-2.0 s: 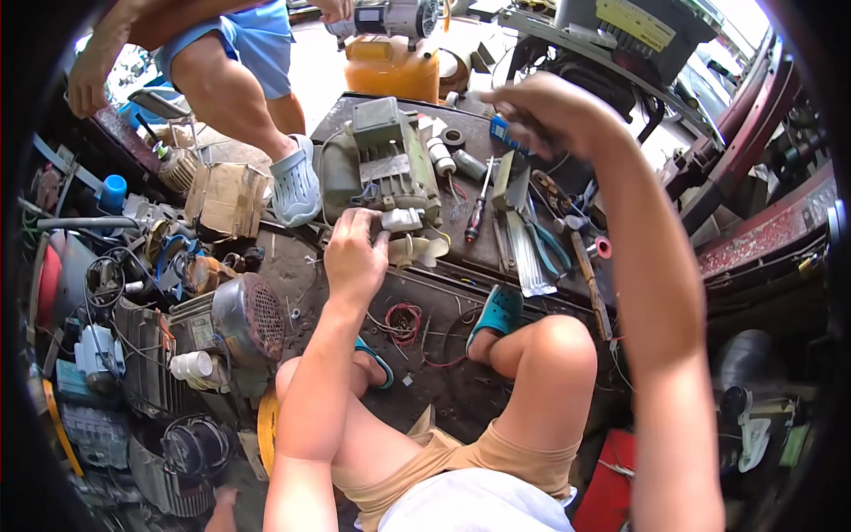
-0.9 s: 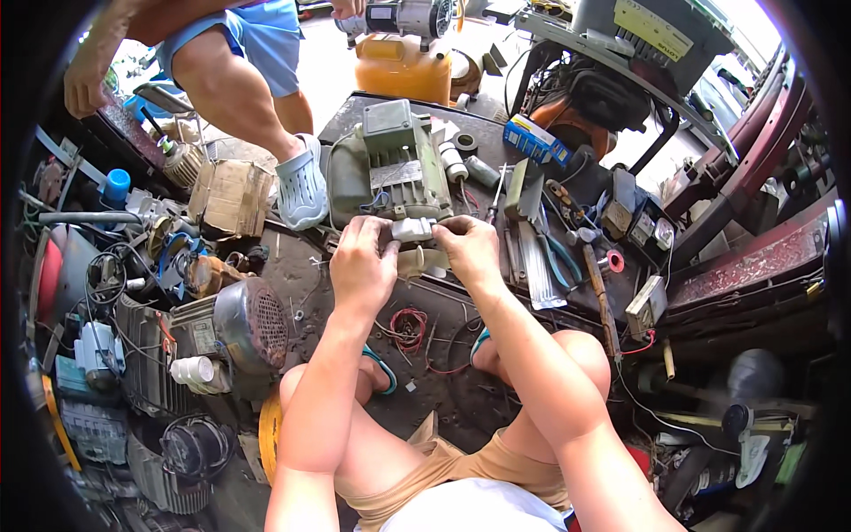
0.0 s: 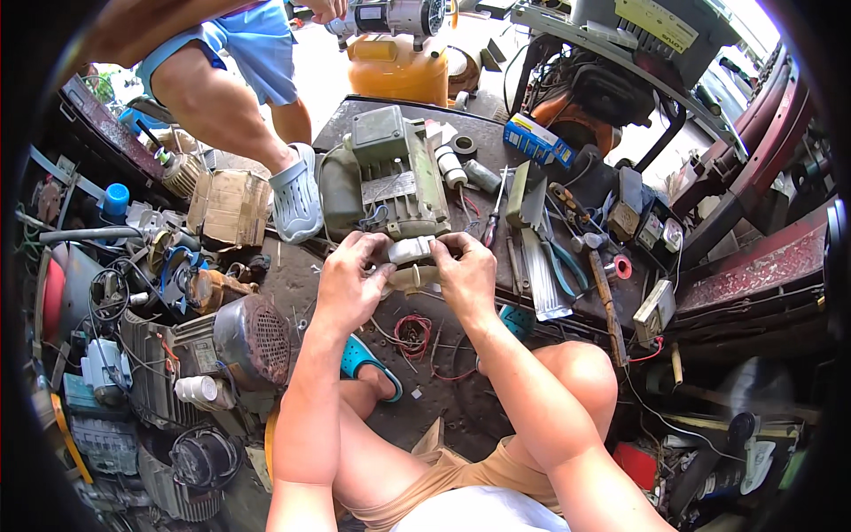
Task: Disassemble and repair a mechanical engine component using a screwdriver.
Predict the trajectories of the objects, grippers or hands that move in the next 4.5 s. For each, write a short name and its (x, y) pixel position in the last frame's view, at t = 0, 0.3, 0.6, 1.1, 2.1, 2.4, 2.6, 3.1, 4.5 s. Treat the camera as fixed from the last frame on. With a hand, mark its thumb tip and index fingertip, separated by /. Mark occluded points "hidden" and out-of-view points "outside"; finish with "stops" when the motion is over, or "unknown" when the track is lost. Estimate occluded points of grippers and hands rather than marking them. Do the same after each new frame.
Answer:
right hand: (435, 243)/(439, 244) (438, 246)/(441, 248) (438, 250)/(442, 248) (438, 248)/(443, 247) (438, 242)/(440, 246) (433, 244)/(436, 245) (433, 244)/(434, 245) (430, 244)/(431, 245) (472, 223)/(473, 223)

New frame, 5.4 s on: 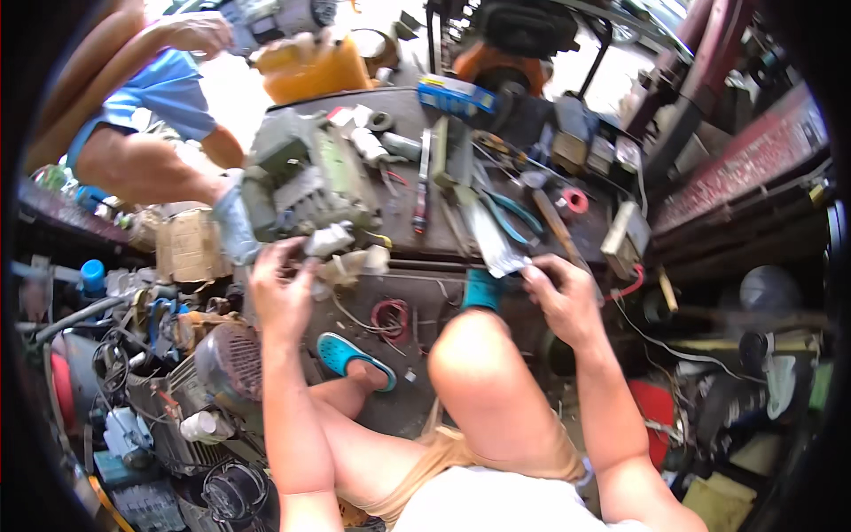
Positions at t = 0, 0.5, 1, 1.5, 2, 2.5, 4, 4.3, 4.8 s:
white plastic motor component: (328, 241) (310, 239) (297, 243) (295, 248) (309, 248) (320, 244) (323, 238) (324, 230) (317, 235)
long screwdriver with black and yellow handle: (516, 157) (516, 157) (516, 157) (516, 157) (516, 157) (516, 157) (512, 268) (433, 319) (414, 323)
wooden-handled hammer: (556, 223) (556, 223) (556, 223) (556, 223) (556, 223) (550, 218) (522, 235) stops
left hand: (309, 263)/(300, 243) (293, 258)/(285, 240) (283, 259)/(274, 242) (281, 265)/(272, 247) (296, 269)/(284, 251) (305, 268)/(294, 246) stops
right hand: (529, 271)/(528, 271) (529, 388)/(526, 394) (534, 419)/(537, 418) (537, 404)/(540, 404) (540, 260)/(539, 246) (551, 237)/(560, 216) (546, 310)/(530, 264) (467, 361)/(453, 319) (448, 361)/(435, 317)

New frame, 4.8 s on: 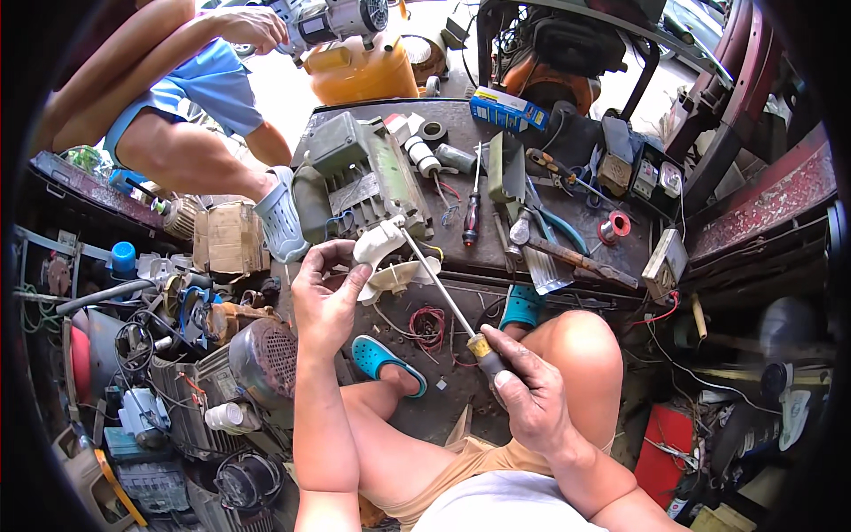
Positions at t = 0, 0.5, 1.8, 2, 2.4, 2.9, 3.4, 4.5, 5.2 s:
white plastic motor component: (379, 241) (381, 245) (391, 253) stops
long screwdriver with black and yellow handle: (472, 335) (469, 334) (443, 335) (442, 335) (443, 335) (444, 334) (455, 329) stops
right hand: (499, 373)/(491, 331) (494, 374)/(486, 333) (456, 378)/(460, 342) (455, 378)/(459, 342) (455, 377)/(461, 343) (458, 376)/(462, 342) (474, 358)/(471, 360) (474, 352)/(487, 332) (466, 348)/(476, 330)

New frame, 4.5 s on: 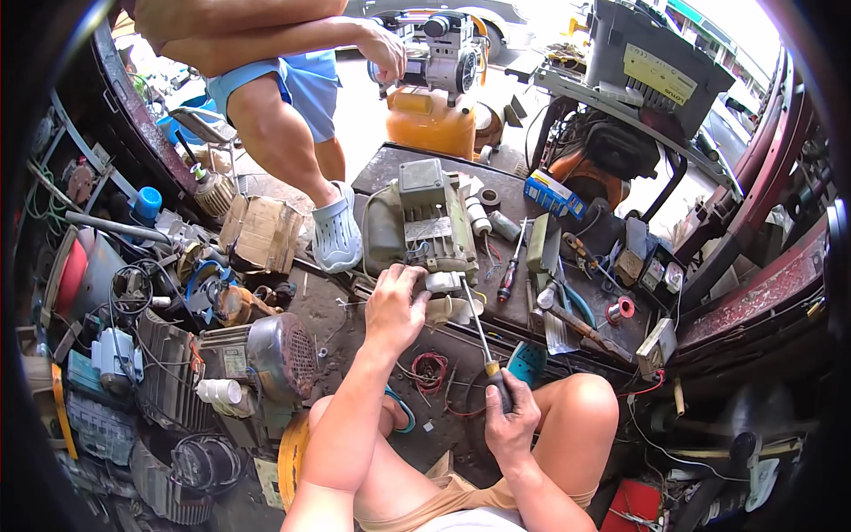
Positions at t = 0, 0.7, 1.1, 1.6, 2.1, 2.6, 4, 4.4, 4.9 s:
long screwdriver with black and yellow handle: (489, 360) (486, 360) (476, 361) (472, 362) (477, 361) (477, 362) (477, 362) (481, 361) (515, 357)
left hand: (425, 295)/(422, 275) (423, 296)/(419, 276) (424, 295)/(419, 274) (424, 295)/(414, 277) (424, 290)/(415, 291) (410, 280)/(416, 294) stops
right hand: (492, 387)/(506, 373) (487, 382)/(499, 368) (494, 375)/(461, 380) (489, 377)/(467, 386) (494, 388)/(478, 390) (473, 391)/(487, 377) (489, 383)/(470, 389) (499, 381)/(476, 385) (513, 384)/(497, 395)

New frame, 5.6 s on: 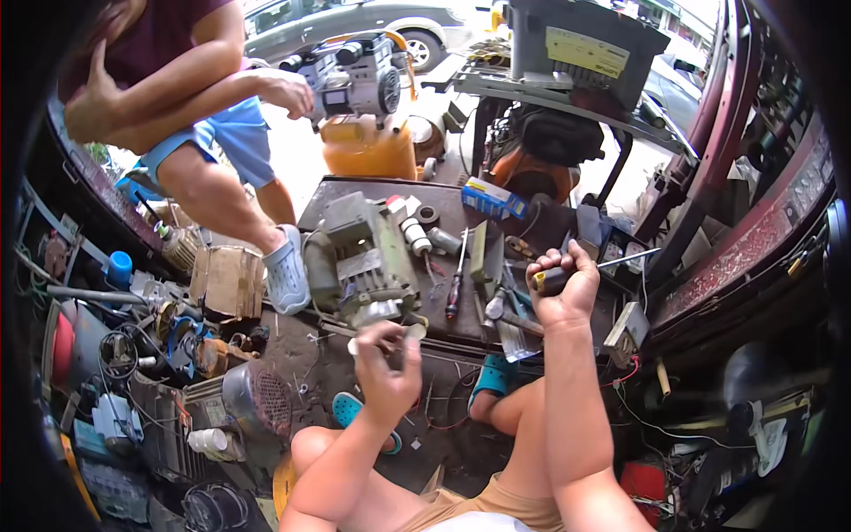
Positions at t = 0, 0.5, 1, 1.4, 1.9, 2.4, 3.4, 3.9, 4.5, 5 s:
long screwdriver with black and yellow handle: (594, 267) (627, 262) (647, 264) (648, 265) (635, 236) (455, 281) (380, 341) (381, 345) (374, 366) (380, 401)
left hand: (413, 341)/(395, 328) (477, 247)/(469, 239) (475, 260)/(462, 235) (475, 267)/(473, 267) (507, 260)/(498, 250) (396, 300)/(390, 293) (280, 311)/(281, 295) (290, 312)/(288, 301) (299, 309)/(296, 303) (344, 316)/(344, 312)
right hand: (574, 241)/(570, 263) (615, 231)/(605, 252) (636, 236)/(627, 255) (637, 238)/(629, 258) (618, 210)/(603, 239) (446, 305)/(459, 300) (404, 367)/(384, 337) (407, 366)/(384, 337) (384, 388)/(373, 354) (372, 424)/(374, 395)

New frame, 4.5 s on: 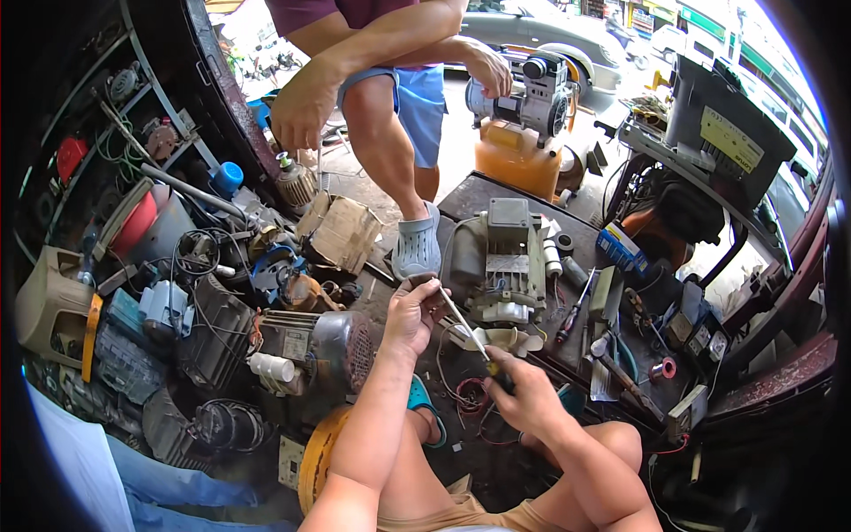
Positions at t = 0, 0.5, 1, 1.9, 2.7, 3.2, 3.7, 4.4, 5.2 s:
long screwdriver with black and yellow handle: (488, 359) (469, 393) (476, 396) (490, 391) (494, 392) (496, 392) (497, 391) (507, 396) (501, 401)
left hand: (432, 282)/(431, 276) (468, 304)/(469, 301) (489, 312)/(481, 308) (486, 309)/(487, 315) (501, 312)/(494, 328) (500, 315)/(493, 328) (501, 314)/(490, 319) (503, 316)/(486, 313) (501, 321)/(490, 321)
right hand: (489, 382)/(491, 347) (453, 412)/(463, 386) (460, 410)/(465, 388) (478, 406)/(482, 382) (480, 407)/(493, 382) (484, 409)/(496, 381) (485, 407)/(502, 372) (498, 415)/(512, 385) (486, 420)/(507, 398)

